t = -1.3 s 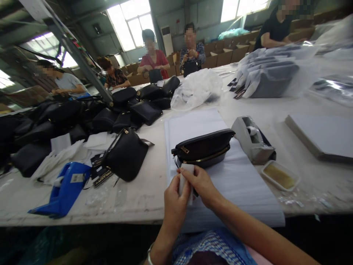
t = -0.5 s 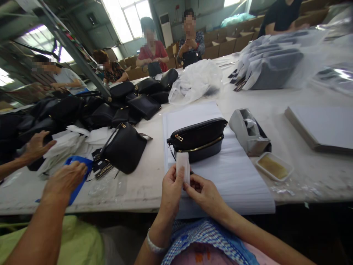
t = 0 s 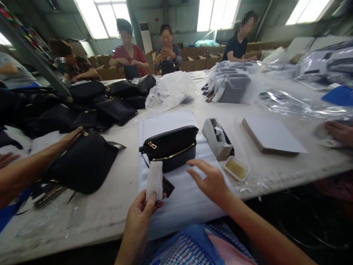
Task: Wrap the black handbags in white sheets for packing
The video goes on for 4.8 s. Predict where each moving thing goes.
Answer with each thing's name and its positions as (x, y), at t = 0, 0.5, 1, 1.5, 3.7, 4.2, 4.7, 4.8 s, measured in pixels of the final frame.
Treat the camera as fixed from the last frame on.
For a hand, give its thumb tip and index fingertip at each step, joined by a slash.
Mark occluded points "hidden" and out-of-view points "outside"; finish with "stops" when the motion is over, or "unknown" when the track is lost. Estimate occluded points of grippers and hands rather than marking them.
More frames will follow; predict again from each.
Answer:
left hand: (156, 191)/(159, 187) (158, 190)/(159, 186) (158, 189)/(158, 185) (157, 191)/(157, 184) (157, 190)/(157, 182) stops
right hand: (190, 169)/(187, 163) (228, 137)/(227, 138) (230, 154)/(230, 157) (233, 166)/(225, 162) unknown

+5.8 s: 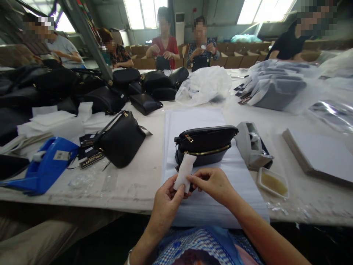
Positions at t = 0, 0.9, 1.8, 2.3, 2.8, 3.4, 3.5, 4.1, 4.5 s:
black handbag with gold zipper: (206, 145) (206, 145) (205, 150) (200, 132) (198, 144) (200, 148) (200, 147) (199, 150) (200, 147)
white wrapping sheet: (210, 168) (210, 168) (210, 168) (210, 168) (210, 168) (197, 147) (197, 146) stops
small white foam sleeve: (185, 172) (186, 171) (184, 170) (175, 160) (168, 151) (166, 145) stops
left hand: (186, 184)/(185, 174) (189, 181)/(187, 172) (185, 173)/(174, 150) (161, 150)/(172, 133) (166, 153)/(172, 144) (191, 153)/(196, 135) (190, 151)/(196, 135) (194, 158)/(196, 135) (190, 124)/(192, 118)
right hand: (187, 176)/(191, 184) (189, 176)/(187, 183) (223, 147)/(212, 127) (233, 138)/(214, 124) (219, 155)/(211, 147) (207, 106)/(208, 104) (206, 106)/(207, 105) (210, 103)/(207, 98) (213, 103)/(210, 103)

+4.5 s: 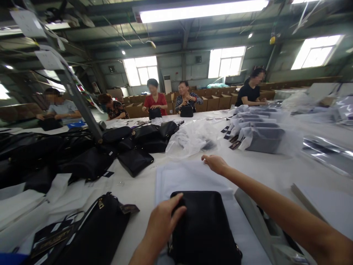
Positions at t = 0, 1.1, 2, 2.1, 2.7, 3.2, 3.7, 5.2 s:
black handbag with gold zipper: (202, 227) (199, 226) (199, 226) (199, 226) (199, 226) (197, 218) stops
white wrapping sheet: (199, 215) (198, 196) (203, 216) (203, 209) (201, 219) (209, 231) (209, 235) (215, 264)
left hand: (184, 208)/(185, 194) (193, 163)/(196, 160) (181, 183)/(185, 181) (184, 206)/(189, 203) (202, 247)/(203, 232) outside/(211, 242) stops
right hand: (205, 161)/(202, 160) (202, 164)/(200, 161) (217, 184)/(214, 184) (226, 209)/(221, 209) (237, 243)/(227, 244) outside outside outside

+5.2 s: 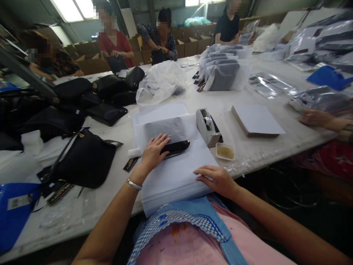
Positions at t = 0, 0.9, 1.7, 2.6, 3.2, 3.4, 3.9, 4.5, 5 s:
white wrapping sheet: (174, 150) (172, 148) (171, 147) (167, 136) stops
left hand: (168, 151)/(170, 139) (167, 150)/(170, 138) (167, 150)/(170, 138) (164, 145)/(168, 142) (157, 146)/(160, 145) (155, 147)/(158, 142) (155, 138)/(155, 137) (163, 137)/(166, 132) (167, 143)/(170, 134)
right hand: (199, 181)/(195, 176) (189, 170)/(190, 173) (187, 173)/(188, 175) (176, 136)/(177, 134) (178, 138)/(175, 138) (179, 138)/(176, 137) (176, 133)/(177, 132) (174, 130)/(175, 126) (213, 126)/(213, 127)

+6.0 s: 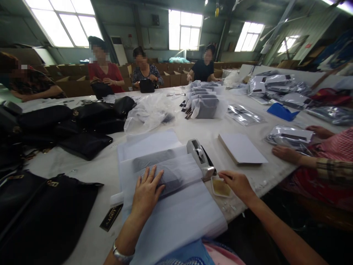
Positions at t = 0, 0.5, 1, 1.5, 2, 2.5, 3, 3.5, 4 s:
white wrapping sheet: (161, 172) (159, 171) (161, 171) (159, 172) (158, 174) (158, 173) (155, 173) (149, 174) (150, 174)
left hand: (161, 184)/(162, 170) (160, 184)/(162, 171) (160, 185)/(163, 170) (160, 184)/(162, 170) (160, 185)/(162, 171) (160, 184)/(162, 171) (147, 176)/(151, 163) (142, 177)/(136, 161) (142, 177)/(136, 161)
right hand: (219, 174)/(217, 175) (185, 163)/(185, 164) (171, 160)/(173, 155) (203, 155)/(204, 156) (214, 167)/(212, 167) (214, 175)/(214, 175) (205, 166)/(200, 167) (146, 171)/(148, 170) (147, 166)/(149, 154)

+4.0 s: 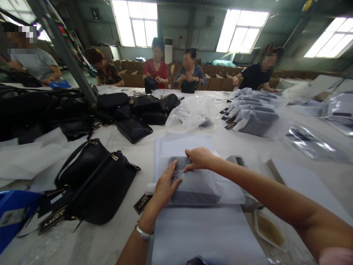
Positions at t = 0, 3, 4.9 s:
black handbag with gold zipper: (194, 182) (313, 149) (313, 149)
black handbag with gold zipper: (106, 188) (113, 189) (196, 186)
white wrapping sheet: (196, 182) (312, 150) (312, 150)
left hand: (179, 179)/(176, 161) (108, 180)/(100, 178) (147, 199)/(119, 195)
right hand: (185, 169)/(188, 157) (233, 217)/(224, 203) (217, 177)/(216, 171)

